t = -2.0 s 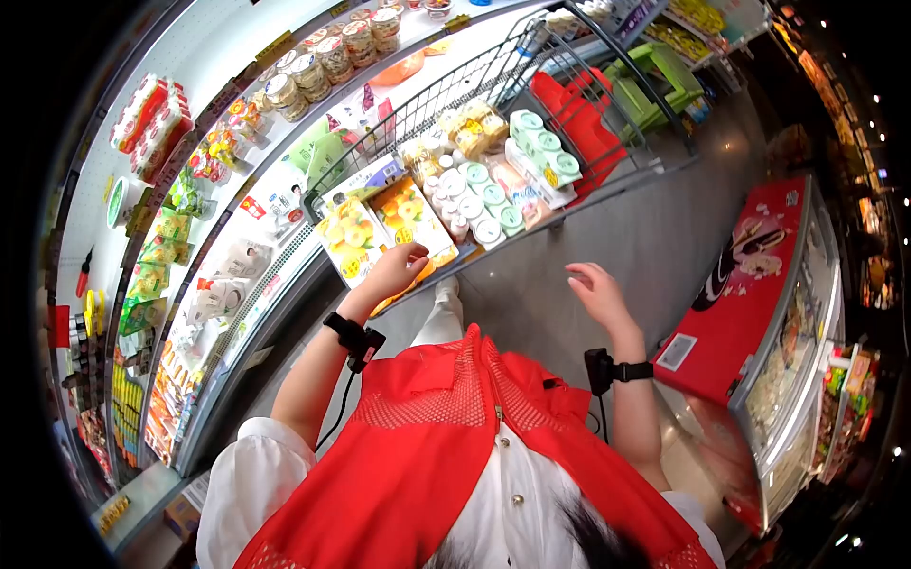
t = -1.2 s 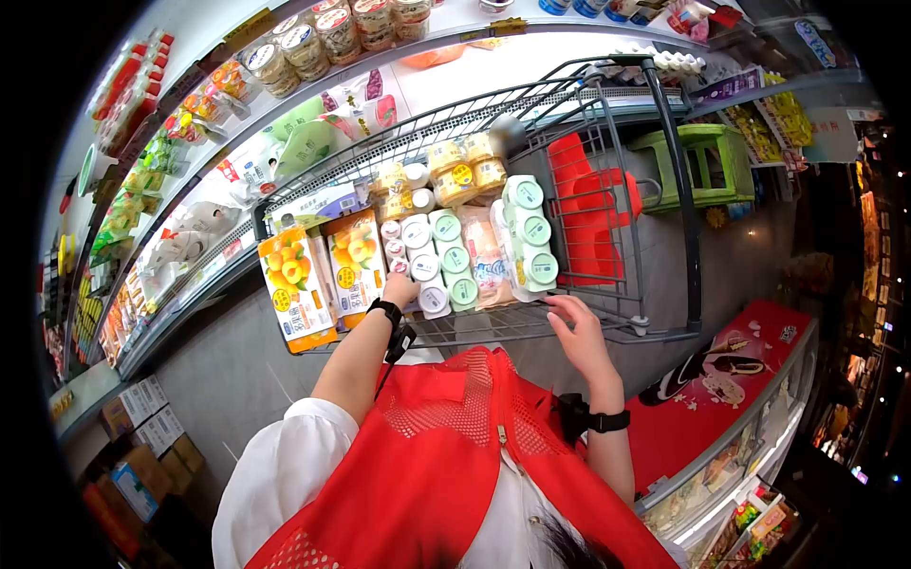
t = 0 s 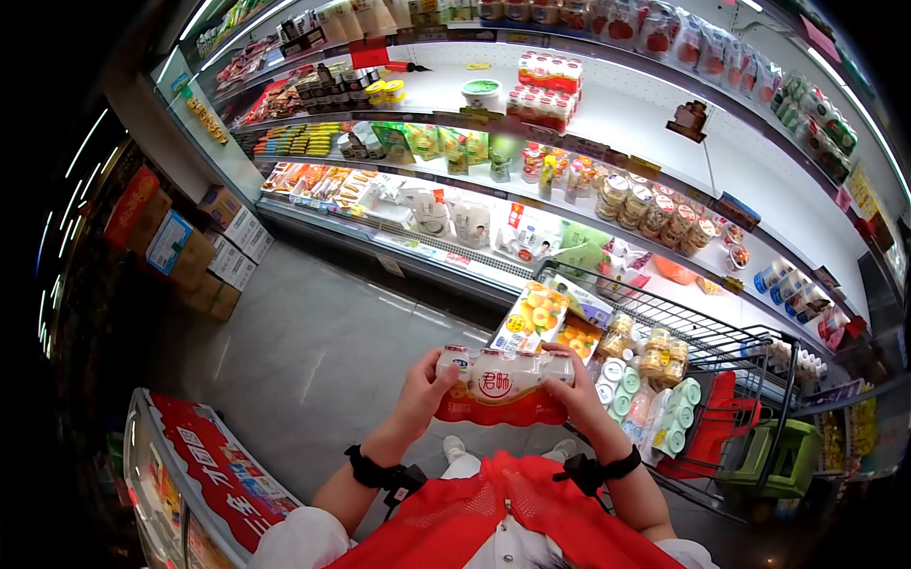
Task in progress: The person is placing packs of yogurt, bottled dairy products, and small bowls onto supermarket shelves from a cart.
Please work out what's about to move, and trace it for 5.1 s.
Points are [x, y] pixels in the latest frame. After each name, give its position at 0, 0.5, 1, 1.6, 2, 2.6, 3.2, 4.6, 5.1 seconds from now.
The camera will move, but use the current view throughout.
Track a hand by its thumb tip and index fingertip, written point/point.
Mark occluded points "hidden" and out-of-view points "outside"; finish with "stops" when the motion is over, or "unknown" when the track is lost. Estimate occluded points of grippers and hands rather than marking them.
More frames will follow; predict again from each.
red-wrapped four-pack of yogurt drink bottles: [504, 387] [394, 336] [424, 188] [501, 125] [543, 90] [556, 89] [562, 80] stops
left hand: [456, 362]/[462, 350] [358, 334]/[368, 329] [401, 194]/[400, 171] [480, 99]/[486, 108] [516, 78]/[525, 69] [535, 81]/[536, 71] [543, 75]/[543, 66] [547, 82]/[539, 73] [548, 84]/[549, 68]
right hand: [544, 379]/[545, 345] [415, 314]/[418, 315] [442, 182]/[451, 175] [527, 112]/[522, 126] [560, 84]/[571, 88] [578, 80]/[587, 82] [582, 77]/[592, 74] [569, 83]/[585, 79] [572, 87]/[596, 78]

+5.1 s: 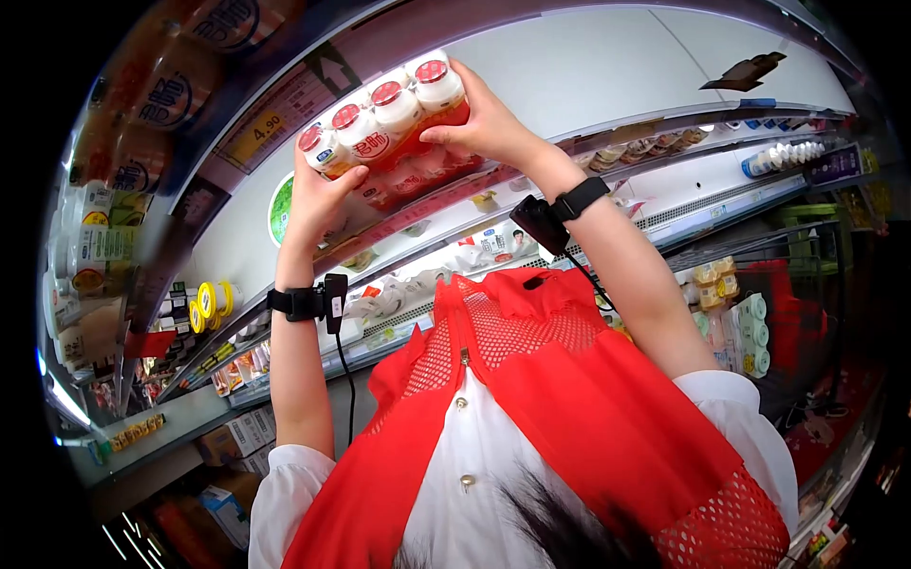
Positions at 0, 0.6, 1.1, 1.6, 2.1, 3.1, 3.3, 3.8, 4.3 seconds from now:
red-wrapped four-pack of yogurt drink bottles: [384, 122] [383, 112] [387, 117] [383, 129] [468, 131] [508, 64] [448, 89] [448, 92] [432, 91]
red-wrapped four-pack of yogurt drink bottles: hidden hidden hidden hidden [378, 100] [296, 162] [332, 149] [402, 118] [386, 114]
left hand: [366, 163]/[331, 124] [360, 141]/[334, 114] [355, 143]/[331, 116] [361, 157]/[322, 135] [311, 139]/[293, 131] [262, 158]/[276, 147] [328, 130]/[303, 129] [437, 130]/[378, 93] [428, 125]/[361, 90]
right hand: [421, 135]/[440, 59] [413, 110]/[441, 46] [420, 110]/[441, 54] [425, 116]/[446, 58] [513, 138]/[560, 96] [500, 56]/[538, 29] [421, 101]/[454, 55] [438, 112]/[453, 55] [427, 116]/[429, 57]

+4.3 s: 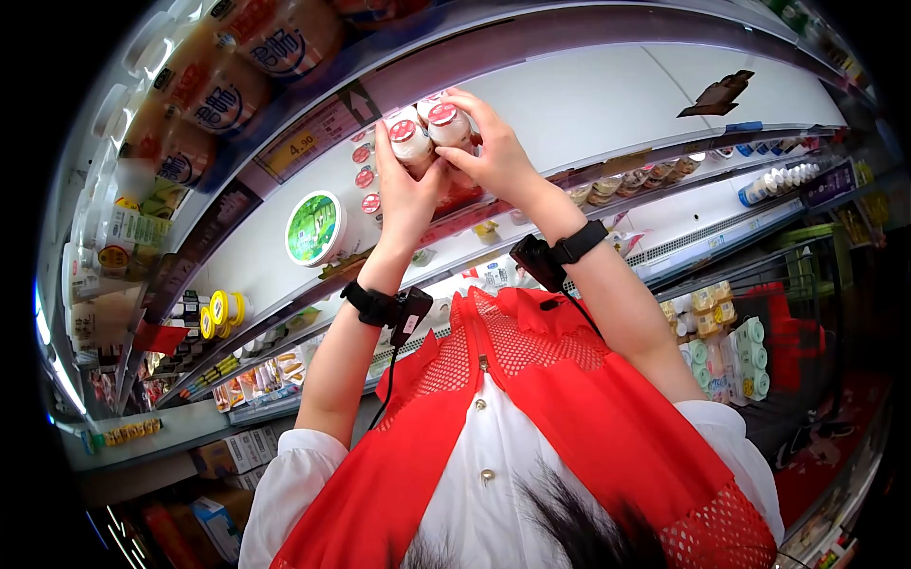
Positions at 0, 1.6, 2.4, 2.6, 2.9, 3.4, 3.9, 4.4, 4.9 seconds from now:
red-wrapped four-pack of yogurt drink bottles: [448, 125] [547, 126] [537, 132] [526, 123] [509, 115] [532, 120] [557, 127] [567, 133] [548, 137]
red-wrapped four-pack of yogurt drink bottles: [408, 142] [405, 163] [401, 169] [404, 168] [405, 166] stops
left hand: [443, 156]/[387, 120] [363, 179]/[361, 163] [354, 195]/[353, 165] [359, 187]/[358, 163] [366, 178]/[358, 164] [359, 169]/[355, 159] [366, 166]/[360, 153] [356, 169]/[356, 164] [355, 185]/[345, 169]
right hand: [442, 147]/[447, 96] [571, 121]/[582, 115] [559, 124]/[569, 113] [534, 99]/[541, 90] [510, 92]/[523, 84] [550, 99]/[559, 87] [591, 118]/[599, 105] [607, 137]/[616, 121] [598, 136]/[594, 118]

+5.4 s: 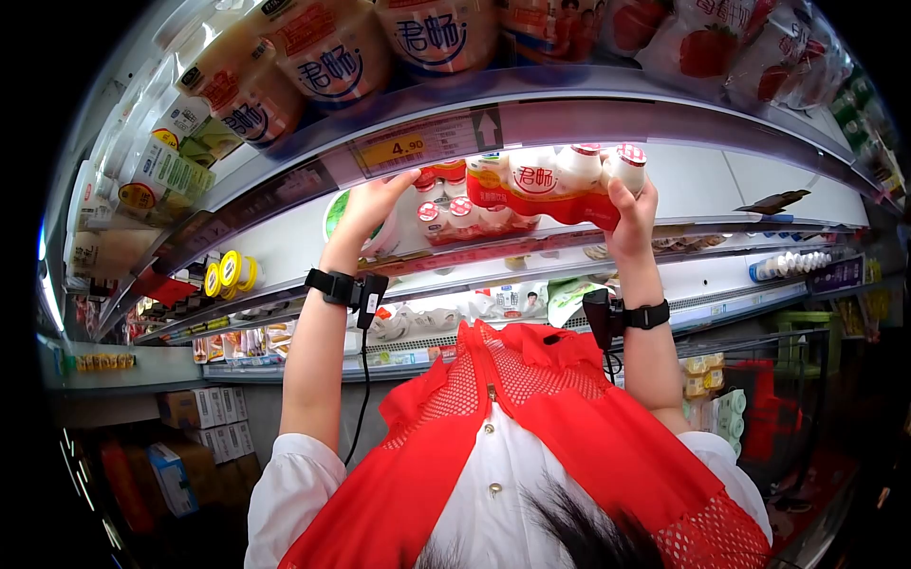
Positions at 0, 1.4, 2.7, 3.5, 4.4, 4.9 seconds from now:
red-wrapped four-pack of yogurt drink bottles: [555, 184] [577, 168] [621, 162] [501, 151] [483, 167] [506, 168]
red-wrapped four-pack of yogurt drink bottles: [440, 172] [343, 262] [318, 487] [328, 482] [316, 462] [435, 239]
left hand: [413, 171]/[406, 161] [299, 285]/[289, 273] [303, 507]/[297, 506] [313, 505]/[306, 504] [291, 491]/[280, 478] [328, 319]/[312, 286]
right hand: [612, 177]/[602, 157] [585, 184]/[607, 166] [575, 204]/[611, 191] [474, 210]/[470, 174] [460, 222]/[489, 186] [437, 305]/[434, 277]

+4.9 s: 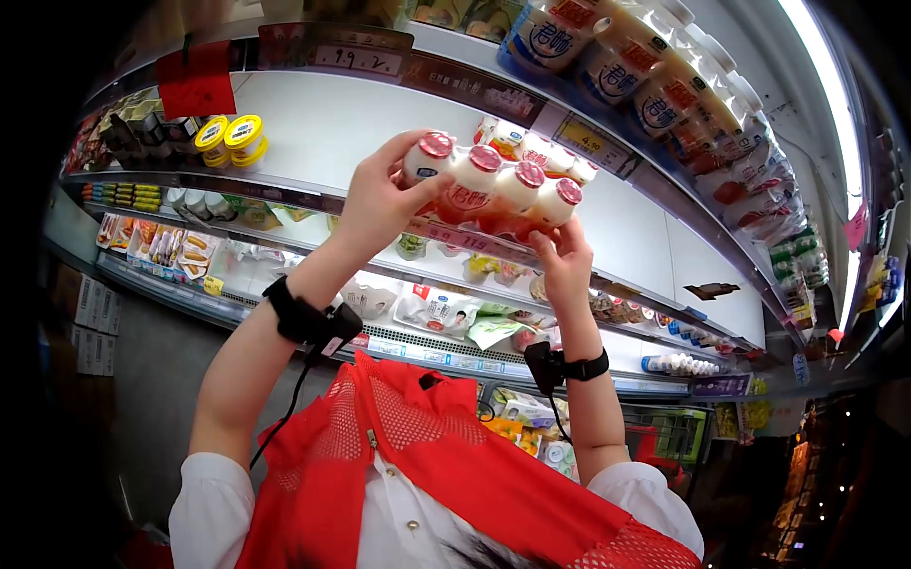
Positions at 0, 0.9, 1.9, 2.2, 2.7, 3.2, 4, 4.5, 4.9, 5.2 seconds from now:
red-wrapped four-pack of yogurt drink bottles: [492, 191] [538, 195] [552, 211] [545, 208] [545, 208] [545, 208] [541, 177] [570, 142] stops
red-wrapped four-pack of yogurt drink bottles: hidden hidden [559, 159] [560, 160] [569, 166] [568, 164] [581, 124] [588, 98] stops
left hand: [447, 177]/[438, 141] [525, 174]/[501, 143] [529, 208]/[497, 176] [522, 140]/[515, 127] [520, 142]/[509, 133] [526, 141]/[515, 136] [505, 189]/[494, 141] [414, 312]/[417, 271] [444, 407]/[449, 391] [491, 468]/[488, 454]
right hand: [530, 229]/[538, 206] [570, 217]/[582, 204] [594, 174]/[581, 175] [596, 172]/[584, 168] [601, 187]/[591, 178] [598, 190]/[590, 179] [593, 241]/[604, 220] [506, 419]/[516, 407] [496, 543]/[500, 537] outside

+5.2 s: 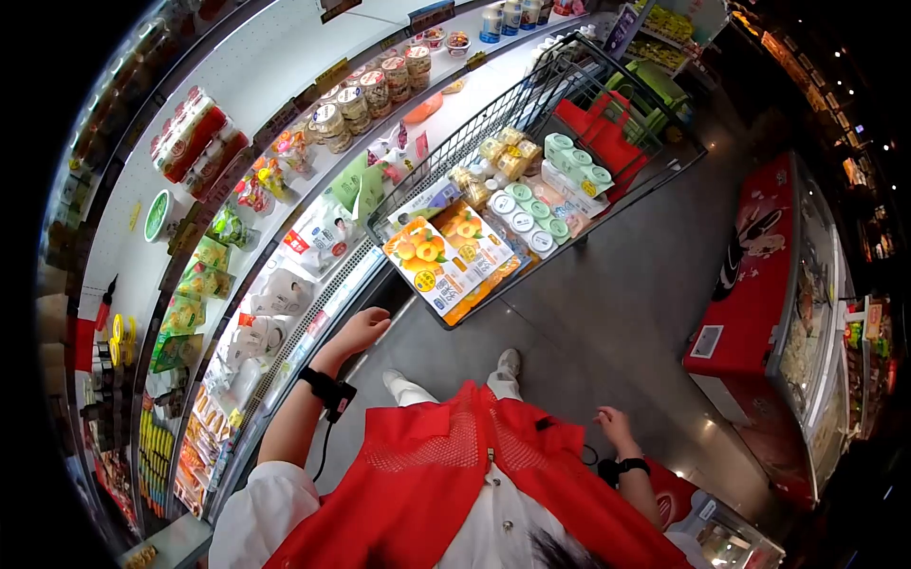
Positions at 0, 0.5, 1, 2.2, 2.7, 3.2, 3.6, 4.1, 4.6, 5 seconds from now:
plastic-wrapped pack of yellow yogurt cups: [503, 156] [503, 156] [503, 156] [538, 154] [573, 219] [495, 461] [362, 514] [207, 396] [138, 311] [144, 328]
left hand: [388, 319]/[387, 312] [475, 287]/[466, 282] [447, 182]/[435, 180] [531, 147]/[537, 152] [586, 227]/[571, 216] [514, 542]/[466, 512] [402, 551]/[365, 519] [232, 492]/[218, 486] [198, 516]/[199, 510] [183, 493]/[185, 487]
right hand: [601, 409]/[598, 405] [666, 274]/[663, 265] [595, 190]/[590, 180] [605, 167]/[594, 158] [599, 228]/[576, 176] [501, 432]/[465, 412] [365, 517]/[326, 473] [187, 389]/[195, 392] [126, 328]/[125, 307] [139, 347]/[133, 324]

